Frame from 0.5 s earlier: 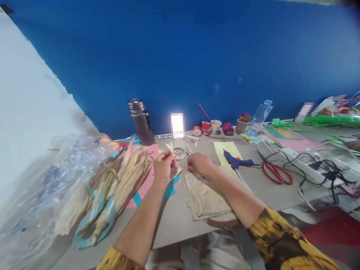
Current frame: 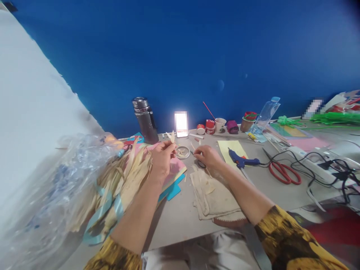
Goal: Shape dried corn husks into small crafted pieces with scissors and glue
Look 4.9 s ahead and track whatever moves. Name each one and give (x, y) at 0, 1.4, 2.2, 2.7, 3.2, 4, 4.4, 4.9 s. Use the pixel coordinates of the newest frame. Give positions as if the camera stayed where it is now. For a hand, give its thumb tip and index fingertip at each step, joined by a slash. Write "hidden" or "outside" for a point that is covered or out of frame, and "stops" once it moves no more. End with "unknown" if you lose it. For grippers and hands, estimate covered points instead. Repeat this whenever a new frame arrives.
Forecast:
small folded corn husk piece: (172, 140) (176, 151) (175, 149) (173, 148) (174, 147) stops
left hand: (178, 146)/(175, 147) (179, 154)/(176, 155) (178, 154)/(176, 155) (178, 153)/(174, 154) (176, 149)/(174, 151) (180, 150)/(176, 152) (182, 151)/(179, 151) (183, 152)/(180, 152)
right hand: (196, 156)/(194, 157) (184, 156)/(185, 156) (183, 155)/(185, 155) (182, 150)/(182, 154) (181, 148)/(182, 152) stops

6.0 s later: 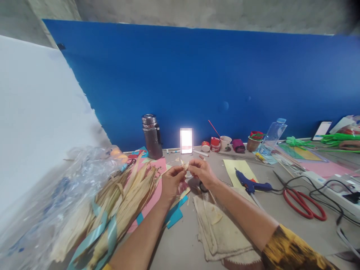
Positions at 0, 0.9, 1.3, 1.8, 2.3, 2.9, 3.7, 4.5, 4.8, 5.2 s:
small folded corn husk piece: (184, 166) (184, 168) (184, 170) (183, 171) (185, 165) (183, 168) (184, 172) (188, 171) (188, 172) (191, 175)
left hand: (187, 171)/(185, 169) (188, 174)/(186, 175) (189, 175)/(187, 175) (186, 174)/(184, 175) (188, 170)/(186, 173) (181, 169)/(183, 170) (185, 170)/(184, 173) (189, 173)/(189, 176) stops
right hand: (186, 167)/(189, 170) (186, 167)/(187, 168) (186, 168)/(186, 171) (184, 175)/(185, 173) (185, 168)/(187, 169) (185, 171)/(185, 172) (189, 171)/(186, 172) (190, 164)/(191, 171) (189, 169)/(190, 173) (190, 171)/(192, 174)

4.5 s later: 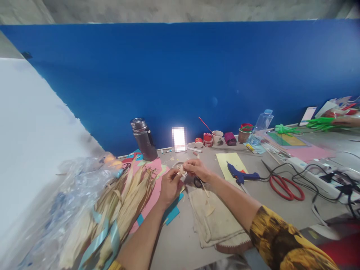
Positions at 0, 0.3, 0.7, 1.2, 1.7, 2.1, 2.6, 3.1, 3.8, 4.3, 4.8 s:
small folded corn husk piece: (182, 171) (181, 173) (184, 175) (184, 170) (184, 170) (181, 170) (178, 170) (183, 172) (226, 161) (225, 176) (218, 181)
left hand: (182, 173)/(183, 176) (180, 174)/(182, 176) (182, 176)/(183, 178) (184, 175)/(184, 176) (183, 173)/(182, 174) (183, 173)/(182, 175) (179, 172)/(178, 171) (184, 175)/(183, 177) (197, 193)/(200, 196) (194, 193)/(198, 197) (204, 184)/(203, 183)
right hand: (183, 165)/(184, 171) (182, 170)/(183, 173) (183, 172)/(186, 173) (184, 170)/(186, 170) (183, 169)/(185, 171) (182, 171)/(183, 171) (183, 169)/(182, 170) (183, 173)/(185, 172) (224, 159)/(226, 162) (227, 177)/(226, 180) (218, 182)/(218, 188)

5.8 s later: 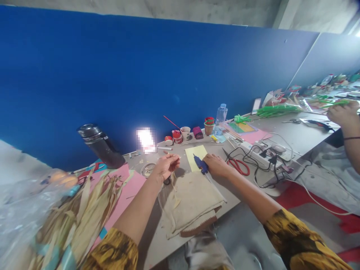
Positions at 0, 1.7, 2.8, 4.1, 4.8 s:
blue hot glue gun: (201, 165) (198, 173) (198, 173) hidden (202, 167)
right hand: (209, 166)/(204, 164) (204, 175)/(198, 172) (206, 176)/(199, 174) unknown

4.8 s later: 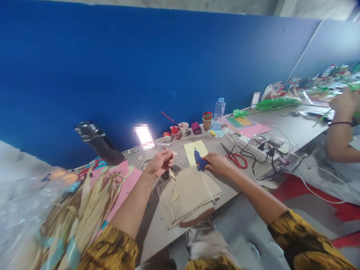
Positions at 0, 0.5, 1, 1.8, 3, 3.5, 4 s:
small folded corn husk piece: (174, 153) (175, 157) (173, 158) (180, 164) (151, 172) (152, 176) (155, 175)
left hand: (175, 153)/(173, 156) (176, 158)/(175, 163) (171, 158)/(169, 163) (158, 176)/(160, 178) (149, 175)/(150, 178) (151, 175)/(152, 180) (154, 176)/(155, 179)
right hand: (205, 167)/(203, 162) (179, 156)/(178, 156) (179, 162)/(173, 158) (181, 164)/(179, 164) (152, 170)/(153, 170) (155, 171)/(154, 173) (160, 172)/(152, 170)

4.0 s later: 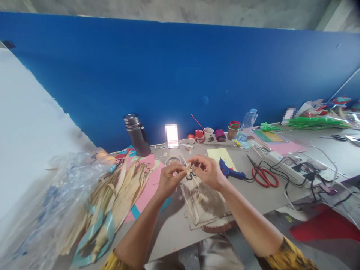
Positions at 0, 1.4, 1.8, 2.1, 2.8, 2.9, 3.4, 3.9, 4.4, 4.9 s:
left hand: (187, 171)/(187, 174) (190, 172)/(189, 174) (190, 172)/(189, 174) (190, 172)/(189, 172) (187, 170)/(189, 173) (188, 171)/(190, 174) (190, 171)/(190, 175) (189, 169)/(191, 169) (190, 171)/(190, 171) (190, 171)/(190, 173)
right hand: (194, 169)/(187, 165) (189, 172)/(188, 170) (189, 172)/(188, 171) (190, 172)/(187, 171) (190, 171)/(189, 168) (189, 172)/(188, 168) (190, 173)/(189, 170) (194, 169)/(194, 169) (193, 170)/(193, 171) (194, 171)/(194, 174)

